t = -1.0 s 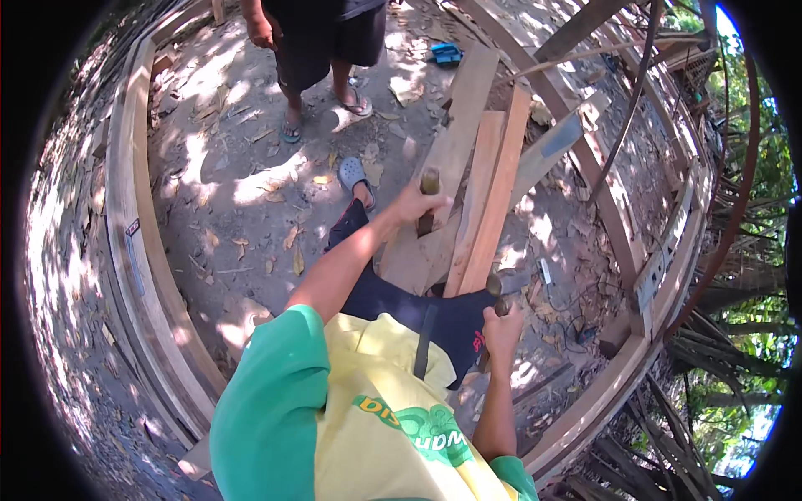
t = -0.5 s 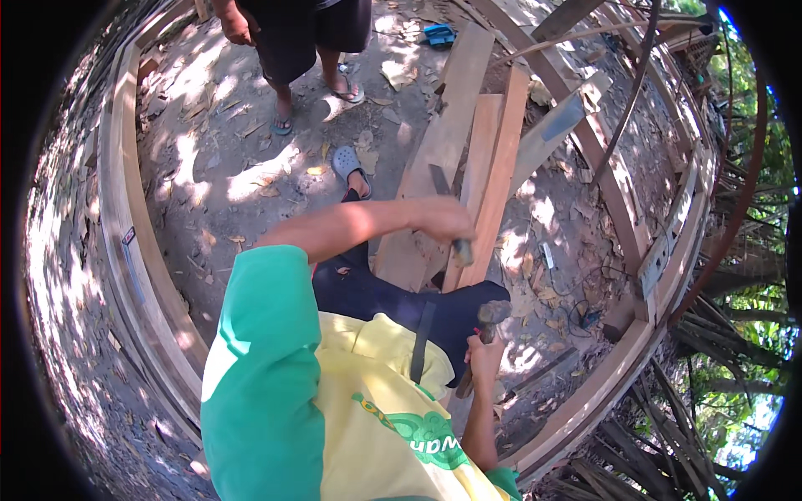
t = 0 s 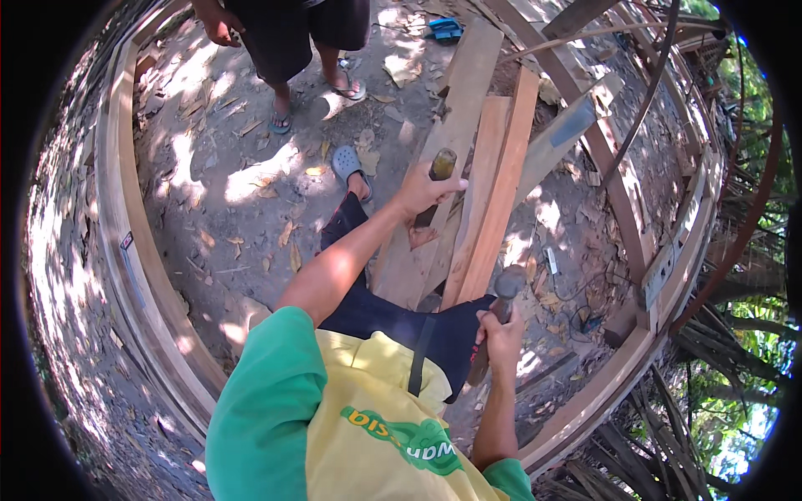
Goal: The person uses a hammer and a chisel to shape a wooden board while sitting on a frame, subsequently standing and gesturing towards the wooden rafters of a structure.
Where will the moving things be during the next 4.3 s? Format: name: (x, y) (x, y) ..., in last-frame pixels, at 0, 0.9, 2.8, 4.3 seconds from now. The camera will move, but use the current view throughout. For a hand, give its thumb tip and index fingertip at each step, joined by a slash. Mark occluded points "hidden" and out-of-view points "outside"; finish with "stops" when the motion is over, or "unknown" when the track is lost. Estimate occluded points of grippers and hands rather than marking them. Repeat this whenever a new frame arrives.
chisel with olive handle: (435, 187) (435, 199) (420, 198) (395, 206)
steel hammer with wooden handle: (500, 308) (597, 183) (517, 114) (471, 288)
left hand: (465, 181)/(446, 187) (466, 196)/(453, 196) (448, 191)/(439, 191) (421, 217)/(409, 206)
right hand: (484, 308)/(493, 307) (580, 192)/(586, 187) (557, 131)/(561, 115) (469, 302)/(481, 295)

